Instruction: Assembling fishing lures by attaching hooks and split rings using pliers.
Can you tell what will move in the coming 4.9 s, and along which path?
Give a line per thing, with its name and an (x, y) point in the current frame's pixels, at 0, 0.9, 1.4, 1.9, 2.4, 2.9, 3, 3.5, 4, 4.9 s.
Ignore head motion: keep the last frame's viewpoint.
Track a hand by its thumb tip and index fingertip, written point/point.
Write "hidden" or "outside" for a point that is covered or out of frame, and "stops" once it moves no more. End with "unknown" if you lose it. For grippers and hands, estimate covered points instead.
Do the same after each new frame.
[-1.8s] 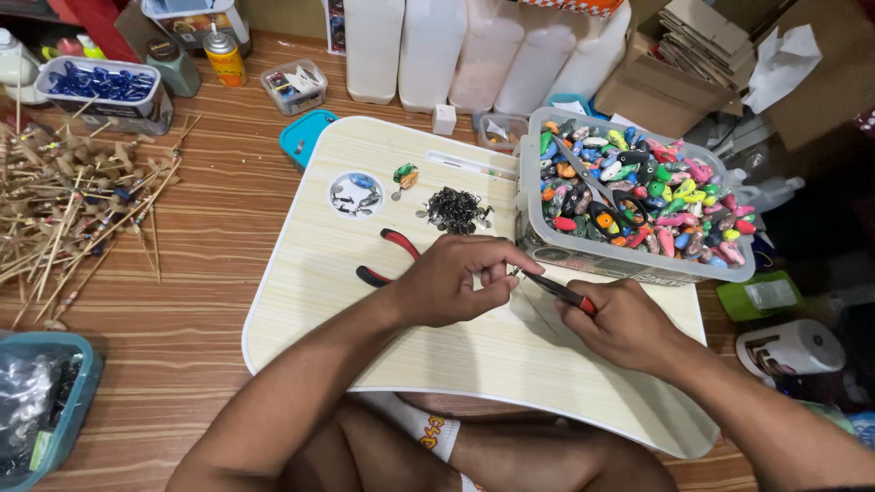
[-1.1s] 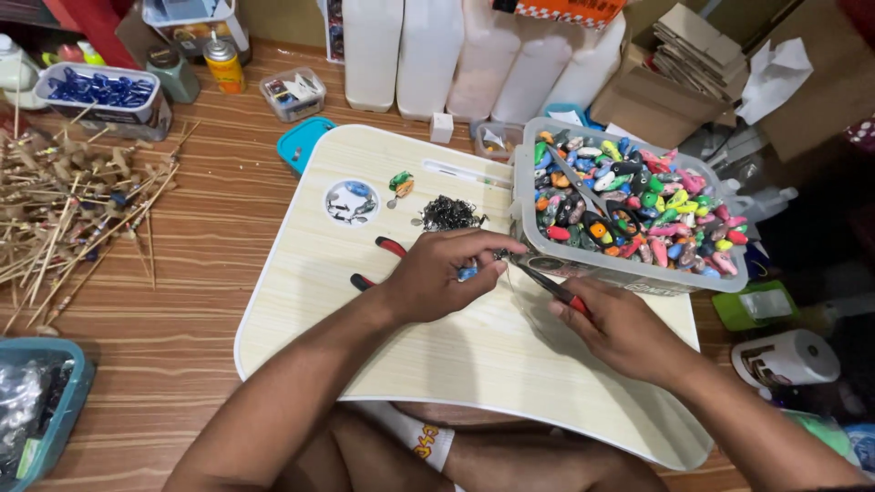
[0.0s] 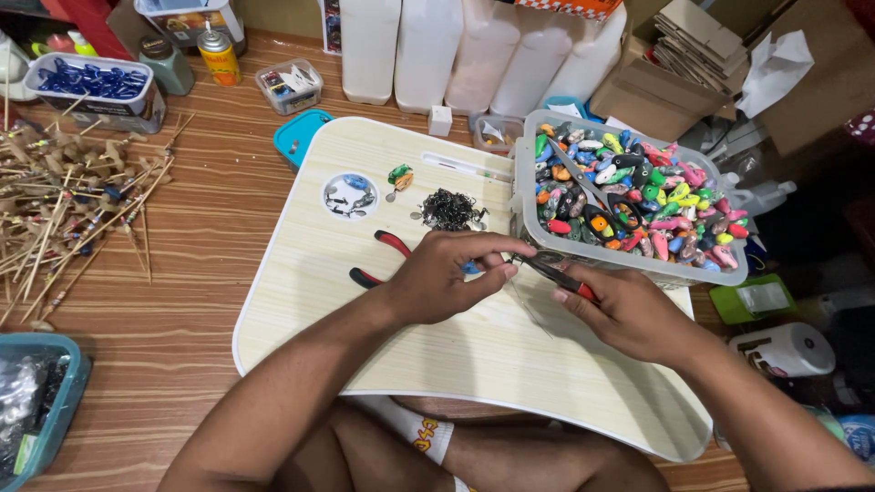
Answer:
red-handled needle-nose pliers: (571, 284) (572, 286) (571, 288) (568, 263) (554, 285) (554, 277) (554, 276) (540, 272) (528, 280) (509, 323)
fishing hook with thin wire leader: (513, 258) (516, 260) (514, 259) (512, 268) (510, 262) (503, 249) (501, 248) (480, 225) (476, 218) (473, 221)
left hand: (507, 272)/(529, 251) (514, 276)/(534, 253) (510, 273)/(532, 255) (499, 270)/(509, 263) (502, 255)/(512, 244) (490, 239)/(496, 220) (489, 241)/(496, 223) (472, 227)/(478, 200) (464, 216)/(472, 195) (463, 227)/(468, 206)
right hand: (562, 299)/(570, 304) (550, 299)/(570, 313) (554, 302)/(572, 313) (521, 273)/(521, 263) (518, 269)/(520, 266) (513, 272)/(517, 264) (511, 271)/(517, 263) (511, 273)/(509, 264) (521, 291)/(511, 280) (514, 331)/(520, 305)

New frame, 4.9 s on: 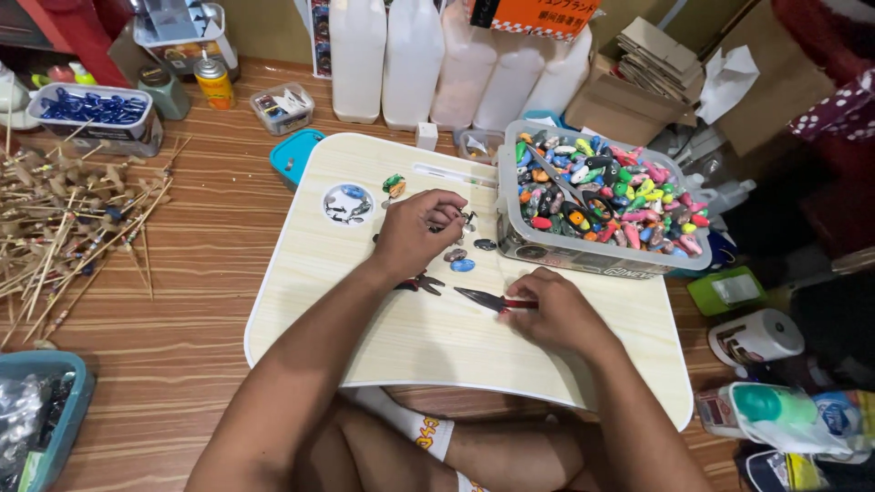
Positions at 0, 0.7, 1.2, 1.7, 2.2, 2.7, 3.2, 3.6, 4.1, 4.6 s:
left hand: (460, 226)/(462, 207) (464, 234)/(466, 210) (463, 215)/(470, 197) (472, 226)/(480, 214) (468, 229)/(476, 216) (469, 229)/(476, 216) (469, 229)/(476, 218) (469, 229)/(475, 217) (490, 264)/(497, 223) (490, 269)/(496, 234)
right hand: (510, 319)/(513, 296) (490, 271)/(498, 276) (514, 252)/(500, 253) (508, 287)/(487, 290) (508, 282)/(487, 287) (505, 283)/(485, 288) (507, 284)/(486, 289) (506, 286)/(487, 291) (504, 274)/(491, 274) (503, 263)/(487, 255)

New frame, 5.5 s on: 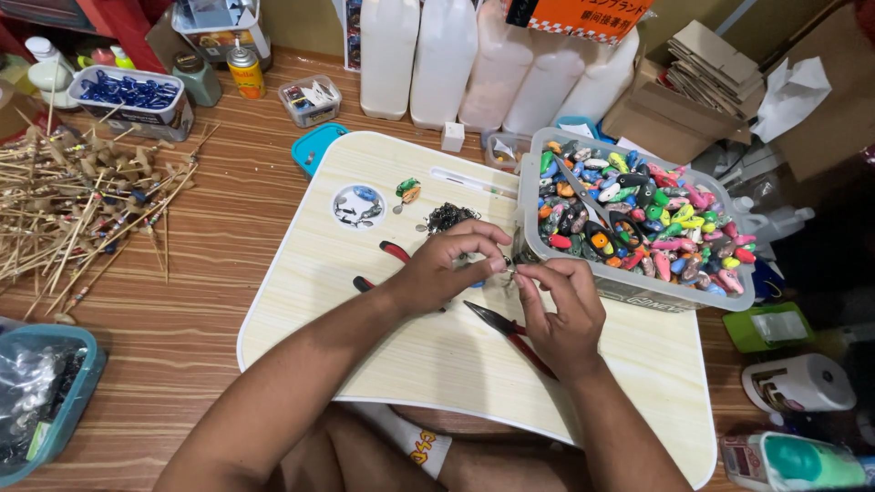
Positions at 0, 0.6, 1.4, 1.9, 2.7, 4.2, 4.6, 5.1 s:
fishing hook with thin wire leader: (510, 273) (509, 269) (541, 289) (559, 301) (548, 296) hidden hidden hidden
brownish-gray lure body: hidden hidden (462, 267) (480, 265) (515, 261) (521, 240) (524, 244) (526, 249)
left hand: (499, 267)/(503, 270) (508, 285)/(515, 269) (466, 246)/(466, 236) (476, 265)/(479, 259) (509, 249)/(520, 231) (501, 222)/(523, 209) (502, 232)/(525, 219) (509, 240)/(532, 228)
right hand: (521, 270)/(521, 262) (520, 274)/(522, 265) (577, 269)/(591, 267) (576, 269)/(574, 264) (521, 267)/(531, 259) (526, 261)/(534, 250) (525, 261)/(534, 253) (527, 264)/(535, 260)

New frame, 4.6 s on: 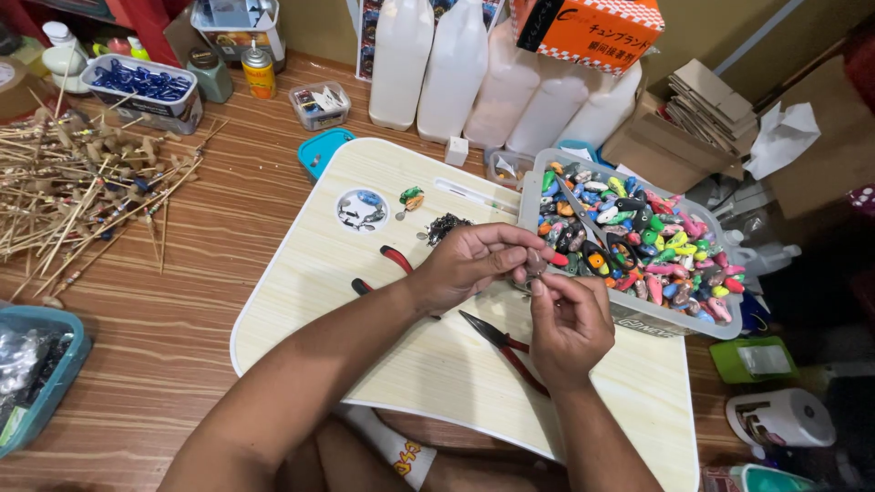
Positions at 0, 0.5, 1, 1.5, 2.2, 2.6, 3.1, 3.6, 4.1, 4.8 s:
fishing hook with thin wire leader: hidden hidden (527, 309) (510, 318) (505, 326) (515, 330) (511, 322) (519, 318) (515, 314) (521, 311)
brownish-gray lure body: (536, 264) (538, 269) (535, 279) (531, 283) (523, 262) (524, 252) (529, 258) (533, 263) stops
left hand: (518, 251)/(540, 240) (525, 260)/(546, 250) (522, 267)/(539, 261) (522, 275)/(530, 270) (515, 250)/(524, 245) (532, 265)/(528, 236) (539, 278)/(528, 241) (523, 259)/(545, 244) stops
right hand: (537, 281)/(546, 273) (538, 284)/(546, 280) (537, 290)/(538, 288) (535, 292)/(534, 289) (527, 285)/(523, 266) (527, 286)/(527, 275) (526, 289)/(527, 278) (532, 284)/(535, 277) stops

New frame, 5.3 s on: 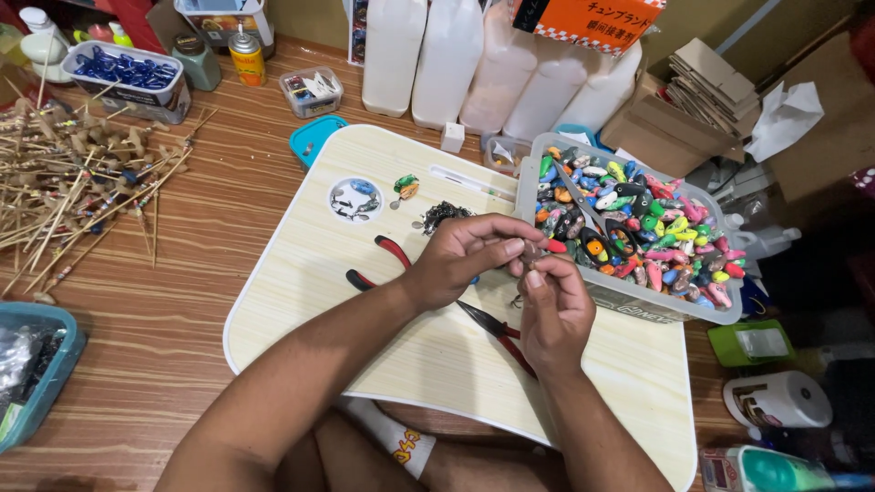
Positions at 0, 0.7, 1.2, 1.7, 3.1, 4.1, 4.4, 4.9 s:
fishing hook with thin wire leader: (515, 301) (499, 304) (486, 307) hidden hidden hidden hidden hidden
brownish-gray lure body: (530, 254) (527, 258) hidden hidden (507, 243) (514, 248) (519, 260) (512, 265)
left hand: (516, 245)/(536, 232) (514, 249)/(533, 238) (507, 256)/(517, 256) (512, 260)/(520, 261) (528, 259)/(508, 223) (520, 253)/(524, 234) (521, 263)/(531, 249) (516, 272)/(529, 253)
right hand: (533, 279)/(534, 269) (528, 279)/(525, 269) (514, 281)/(510, 275) (510, 280)/(507, 269) (489, 284)/(495, 282) (529, 265)/(529, 251) (553, 258)/(557, 253) (523, 272)/(530, 248)

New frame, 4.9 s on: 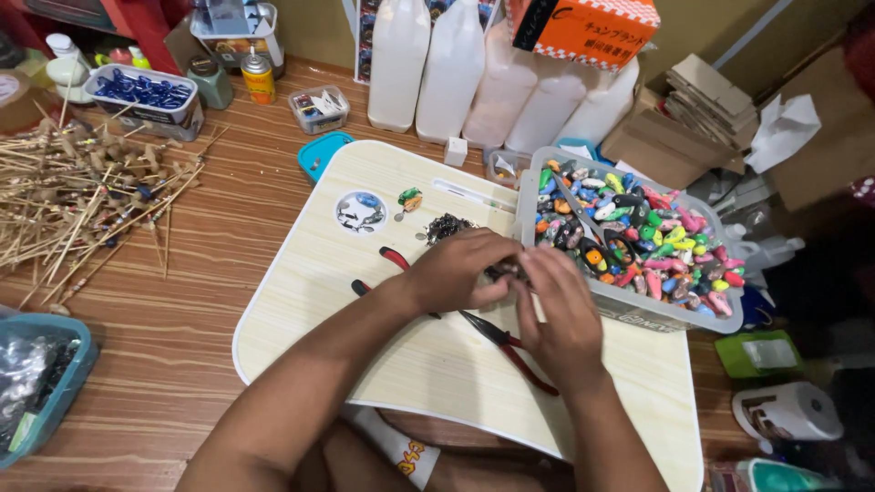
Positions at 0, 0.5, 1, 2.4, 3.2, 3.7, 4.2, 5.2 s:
fishing hook with thin wire leader: hidden hidden (523, 266) (508, 291) (511, 291) (510, 292) hidden hidden
brownish-gray lure body: (506, 269) (504, 260) (494, 259) (483, 266) (482, 266) (479, 264) (492, 271) (526, 268)
left hand: (510, 277)/(522, 258) (512, 273)/(518, 256) (512, 274)/(516, 260) (501, 288)/(506, 284) (498, 290)/(507, 283) (500, 289)/(508, 280) (512, 289)/(523, 278) (510, 261)/(516, 263)
right hand: (517, 276)/(522, 253) (526, 267)/(527, 257) (531, 271)/(530, 263) (516, 297)/(522, 305) (530, 299)/(531, 307) (532, 304)/(533, 306) (522, 295)/(520, 274) (535, 275)/(541, 259)

